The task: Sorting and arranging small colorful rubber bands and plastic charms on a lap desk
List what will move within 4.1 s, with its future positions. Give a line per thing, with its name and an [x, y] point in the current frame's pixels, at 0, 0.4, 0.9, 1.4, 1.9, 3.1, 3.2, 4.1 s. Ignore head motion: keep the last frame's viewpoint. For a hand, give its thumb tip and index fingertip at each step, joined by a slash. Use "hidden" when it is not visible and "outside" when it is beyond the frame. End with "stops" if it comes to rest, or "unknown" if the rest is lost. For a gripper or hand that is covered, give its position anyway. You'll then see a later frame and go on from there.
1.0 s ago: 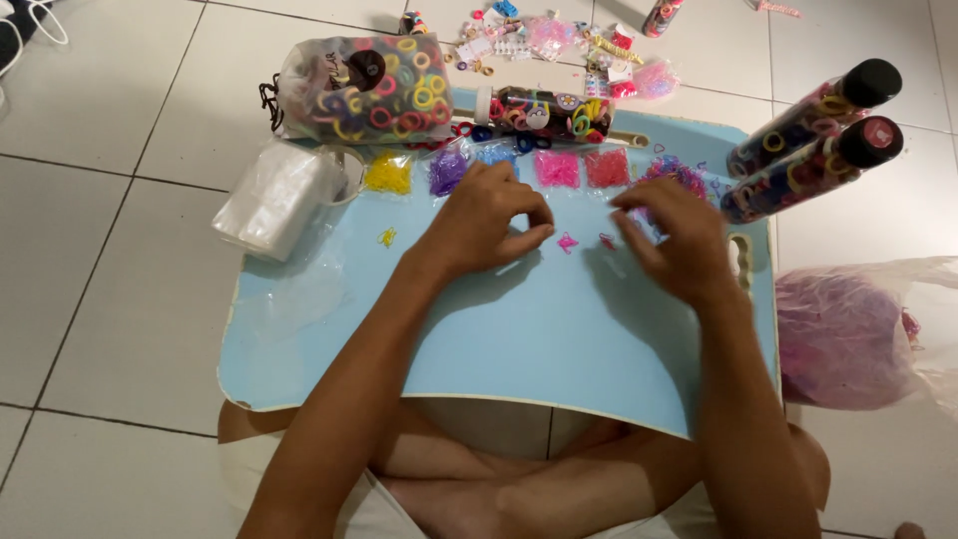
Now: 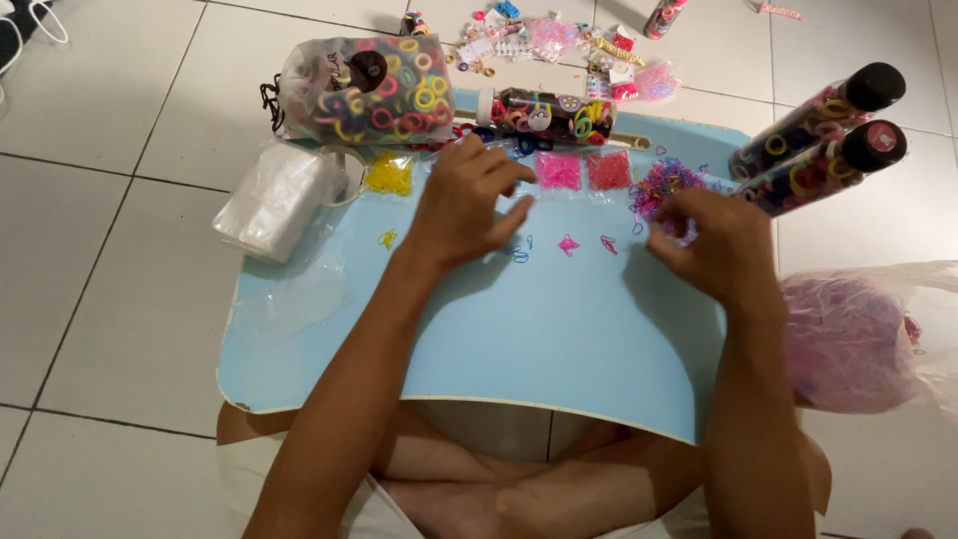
small purple rubber band: hidden [576, 247] [558, 234] stops
small yellow rubber band: hidden hidden hidden hidden hidden [590, 229] [584, 231] [392, 235]
left hand: [532, 198]/[532, 182] [572, 248]/[559, 243] [533, 244]/[521, 245] [513, 240]/[517, 236] [512, 219]/[518, 212] [584, 237]/[572, 228] [580, 235]/[568, 232] [382, 230]/[374, 232]
right hand: [660, 227]/[662, 225] [586, 243]/[591, 249] [605, 225]/[610, 212] [698, 220]/[692, 204] [679, 238]/[682, 237] [593, 230]/[600, 234] [585, 230]/[589, 234] [674, 219]/[659, 207]

